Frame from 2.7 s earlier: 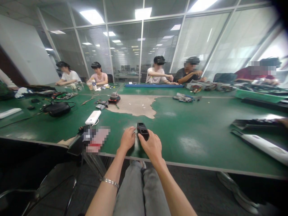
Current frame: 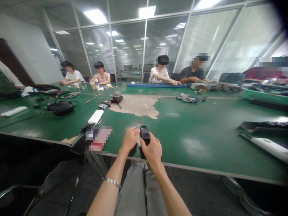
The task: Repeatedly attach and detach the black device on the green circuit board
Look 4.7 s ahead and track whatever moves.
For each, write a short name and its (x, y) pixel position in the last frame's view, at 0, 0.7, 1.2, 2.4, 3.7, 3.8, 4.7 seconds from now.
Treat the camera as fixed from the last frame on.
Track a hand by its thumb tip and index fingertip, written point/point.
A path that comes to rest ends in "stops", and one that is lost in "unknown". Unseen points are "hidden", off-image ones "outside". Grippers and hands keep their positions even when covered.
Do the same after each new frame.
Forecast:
black plastic device casing: (145, 134) (152, 126) (160, 134) (160, 135) (160, 135) (160, 135) (147, 130)
right hand: (143, 138)/(148, 133) (151, 131)/(156, 126) (159, 137)/(164, 132) (158, 140)/(164, 136) (159, 140)/(166, 135) (159, 140)/(166, 135) (146, 134)/(152, 130)

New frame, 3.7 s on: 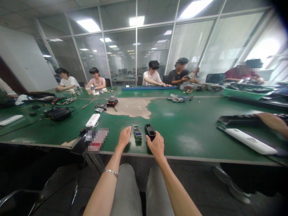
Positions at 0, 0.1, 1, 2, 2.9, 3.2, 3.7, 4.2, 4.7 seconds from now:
black plastic device casing: (150, 132) (150, 132) (138, 128) (137, 132) (138, 128) (147, 126) (152, 132) stops
right hand: (148, 136)/(155, 131) (149, 136)/(155, 131) (137, 131)/(142, 128) (136, 137)/(142, 131) (136, 133)/(141, 129) (145, 131)/(149, 126) (151, 136)/(155, 132) (150, 136)/(157, 132) (151, 137)/(156, 136)

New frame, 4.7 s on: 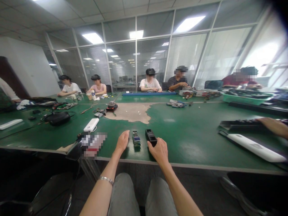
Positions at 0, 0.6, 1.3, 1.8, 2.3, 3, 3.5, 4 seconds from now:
black plastic device casing: (151, 137) (151, 137) (140, 132) (135, 134) (136, 138) (135, 137) (135, 136) (146, 133)
right hand: (150, 142)/(155, 140) (150, 142)/(154, 140) (140, 136)/(144, 134) (134, 137)/(139, 136) (133, 142)/(142, 135) (133, 142)/(139, 139) (134, 140)/(138, 138) (145, 136)/(150, 133)

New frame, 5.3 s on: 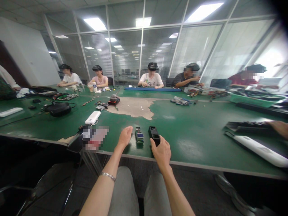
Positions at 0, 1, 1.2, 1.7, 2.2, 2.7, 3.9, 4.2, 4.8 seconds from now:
black plastic device casing: (154, 135) (141, 129) (139, 131) (139, 134) (140, 135) (140, 134) (156, 131) (156, 135) (155, 135)
right hand: (153, 140)/(159, 136) (140, 133)/(145, 131) (138, 135)/(143, 132) (136, 138)/(147, 131) (137, 139)/(145, 135) (136, 139)/(146, 134) (154, 136)/(160, 132) (155, 138)/(161, 136) (153, 140)/(159, 137)

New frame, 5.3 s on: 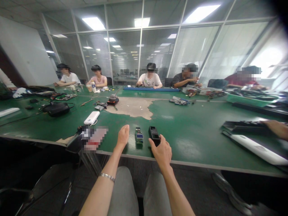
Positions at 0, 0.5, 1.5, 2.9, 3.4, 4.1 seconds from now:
black plastic device casing: (154, 135) (154, 134) (139, 134) (145, 127) (150, 135) (151, 136)
left hand: (128, 127)/(130, 126) (128, 127)/(130, 126) (128, 127)/(130, 126) (128, 127)/(131, 126) (130, 128)/(132, 132) (134, 135)/(134, 134)
right hand: (152, 140)/(161, 135) (153, 137)/(158, 134) (137, 138)/(141, 135) (143, 133)/(149, 132) (149, 139)/(155, 138) (150, 140)/(158, 138)

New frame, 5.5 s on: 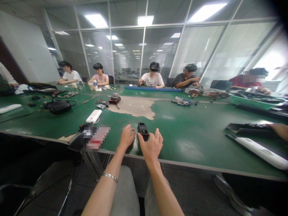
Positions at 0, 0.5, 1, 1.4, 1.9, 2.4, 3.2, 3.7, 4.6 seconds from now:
black plastic device casing: (144, 131) (142, 135) (142, 135) (142, 135) (144, 130) (157, 133) (158, 137) (158, 136) (148, 129)
right hand: (141, 134)/(148, 134) (139, 139)/(150, 135) (141, 139)/(146, 135) (141, 139)/(145, 136) (143, 134)/(149, 130) (156, 136)/(162, 133) (156, 140)/(166, 136) (157, 141)/(163, 136) (147, 133)/(153, 130)

